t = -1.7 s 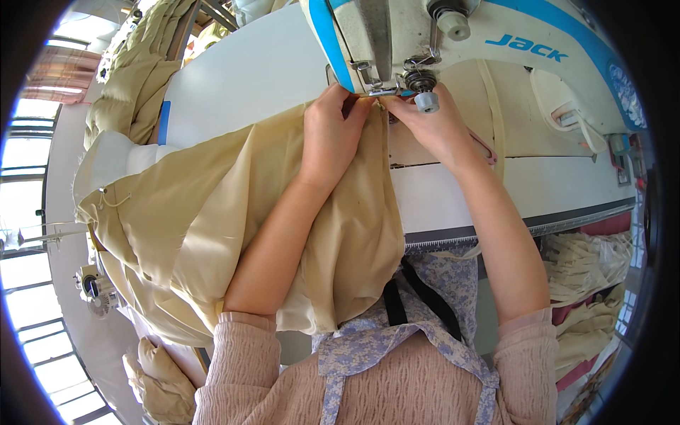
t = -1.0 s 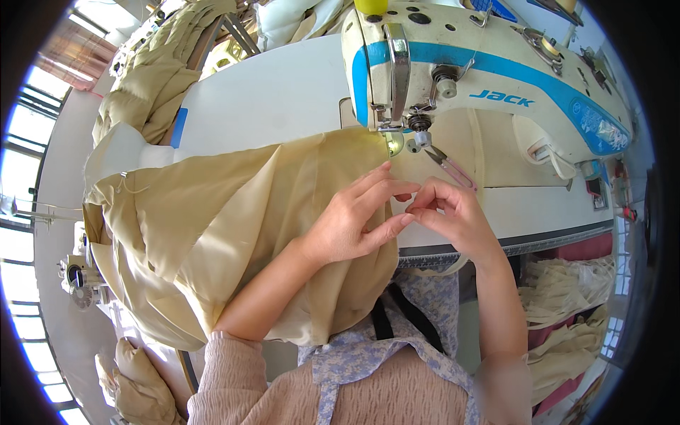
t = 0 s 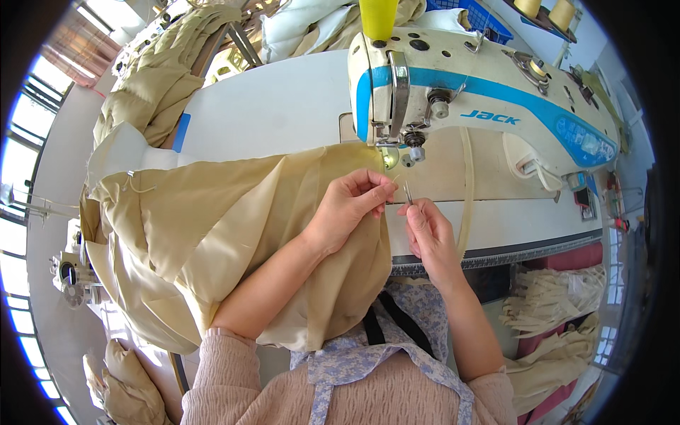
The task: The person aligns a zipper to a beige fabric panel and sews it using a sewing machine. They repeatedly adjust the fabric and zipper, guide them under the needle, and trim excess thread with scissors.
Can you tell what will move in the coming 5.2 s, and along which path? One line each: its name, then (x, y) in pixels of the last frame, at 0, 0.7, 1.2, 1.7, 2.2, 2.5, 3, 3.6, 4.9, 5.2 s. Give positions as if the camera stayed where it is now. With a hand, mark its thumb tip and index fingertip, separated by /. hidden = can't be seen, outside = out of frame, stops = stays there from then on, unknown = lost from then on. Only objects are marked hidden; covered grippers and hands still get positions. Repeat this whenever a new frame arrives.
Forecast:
beige fabric garment: (242, 239) (242, 239) (242, 239) (242, 239) (247, 233) (251, 230) (254, 223) (251, 224) (248, 228) (247, 229)
pink thread snips: (410, 202) (420, 214) (391, 212) (320, 232) (504, 200) (507, 200) (512, 203) stops
left hand: (390, 186)/(392, 188) (366, 169)/(368, 169) (373, 174)/(375, 172) (368, 189)/(366, 184) (369, 155)/(362, 154) stops
right hand: (410, 205)/(401, 218) (407, 214)/(394, 212) (375, 222)/(373, 240) (297, 232)/(282, 239) (501, 199)/(505, 190) (498, 195)/(501, 174) (407, 155)/(407, 148) stops

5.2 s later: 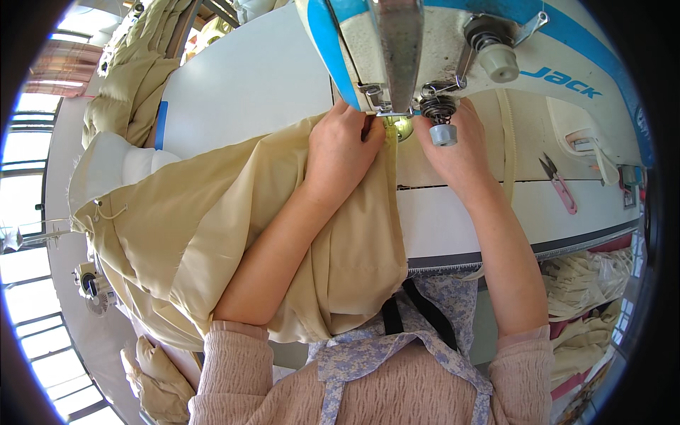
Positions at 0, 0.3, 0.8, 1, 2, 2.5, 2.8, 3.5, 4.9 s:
beige fabric garment: (242, 221) (243, 221) (241, 221) (241, 221) (243, 220) (240, 224) (224, 229) (224, 229) (224, 247)
left hand: (376, 123)/(366, 119) (375, 123)/(364, 123) (377, 125)/(364, 125) (377, 126)/(365, 125) (378, 126)/(369, 116) (353, 141)/(369, 138) (343, 185)/(360, 166) (389, 72)/(374, 57) (331, 322)/(292, 299)
right hand: (422, 115)/(424, 108) (421, 114)/(425, 111) (419, 115)/(424, 111) (410, 121)/(417, 116) (396, 120)/(397, 108) (436, 86)/(436, 86) (469, 66)/(468, 70) (482, 71)/(481, 73) (364, 303)/(357, 290)

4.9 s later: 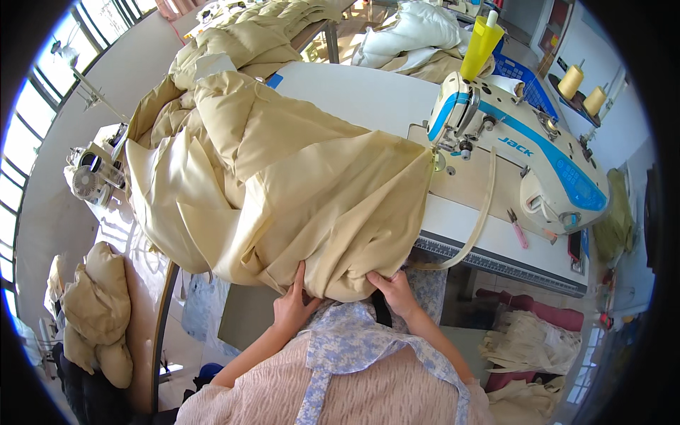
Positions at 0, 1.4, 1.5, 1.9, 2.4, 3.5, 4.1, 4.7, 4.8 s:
beige fabric garment: (276, 191) (299, 152) (294, 150) (277, 140) (311, 145) (306, 159) stops
beige zipper: (481, 218) (481, 218) (481, 218) (481, 218) (481, 218) (440, 226) (433, 225) stops
left hand: (318, 301)/(299, 264) (261, 57)/(260, 29) (205, 139)/(177, 93) (138, 104)/(140, 93) (397, 185)/(411, 178) (451, 222)/(453, 238) (438, 207)/(441, 216) (430, 210)/(431, 196) (428, 212)/(428, 205)
right hand: (370, 273)/(364, 266) (367, 294)/(361, 282) (367, 289)/(362, 272) (367, 293)/(365, 297) (374, 299)/(380, 314) (436, 276)/(427, 274) (431, 229)/(424, 228) (425, 226)/(422, 215) (421, 226)/(421, 215)

